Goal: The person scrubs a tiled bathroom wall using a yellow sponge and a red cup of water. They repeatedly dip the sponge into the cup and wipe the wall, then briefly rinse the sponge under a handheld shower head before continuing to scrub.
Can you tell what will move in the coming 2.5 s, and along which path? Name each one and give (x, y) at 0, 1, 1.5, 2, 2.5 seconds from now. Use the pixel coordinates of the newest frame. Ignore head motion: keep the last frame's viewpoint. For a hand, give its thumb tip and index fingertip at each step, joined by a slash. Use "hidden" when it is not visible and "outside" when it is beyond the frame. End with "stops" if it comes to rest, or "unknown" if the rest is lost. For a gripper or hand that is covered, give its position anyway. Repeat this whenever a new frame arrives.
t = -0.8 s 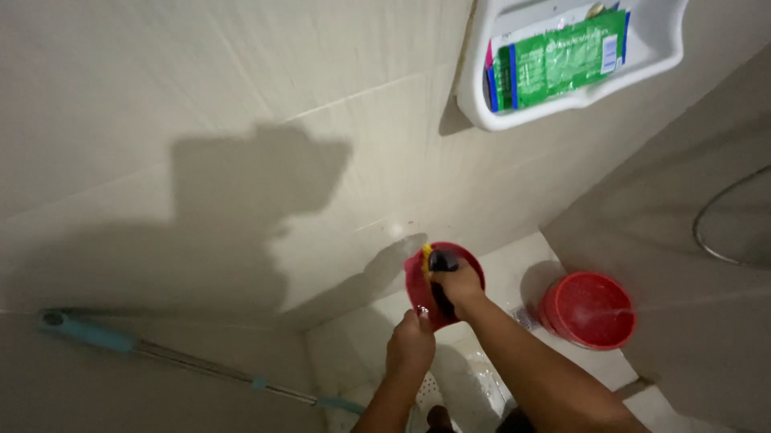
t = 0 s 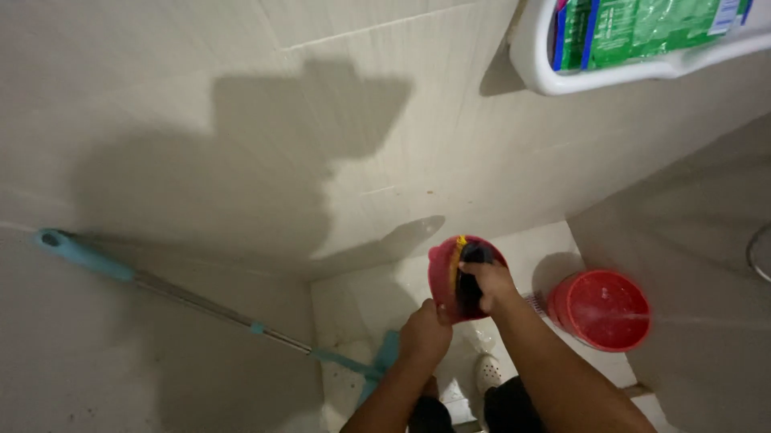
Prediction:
red plastic water dipper: (464, 279) (473, 279) (464, 291) (451, 302) (427, 273)
black and yellow scrub brush: (470, 274) (478, 268) (471, 281) (458, 296) (426, 271)
left hand: (444, 306)/(436, 315) (458, 309)/(453, 320) (458, 328)/(451, 332) (444, 320)/(440, 335) (418, 285)/(416, 297)
right hand: (462, 263)/(466, 260) (476, 263)/(475, 261) (476, 280)/(475, 269) (460, 297)/(457, 282) (418, 268)/(419, 267)

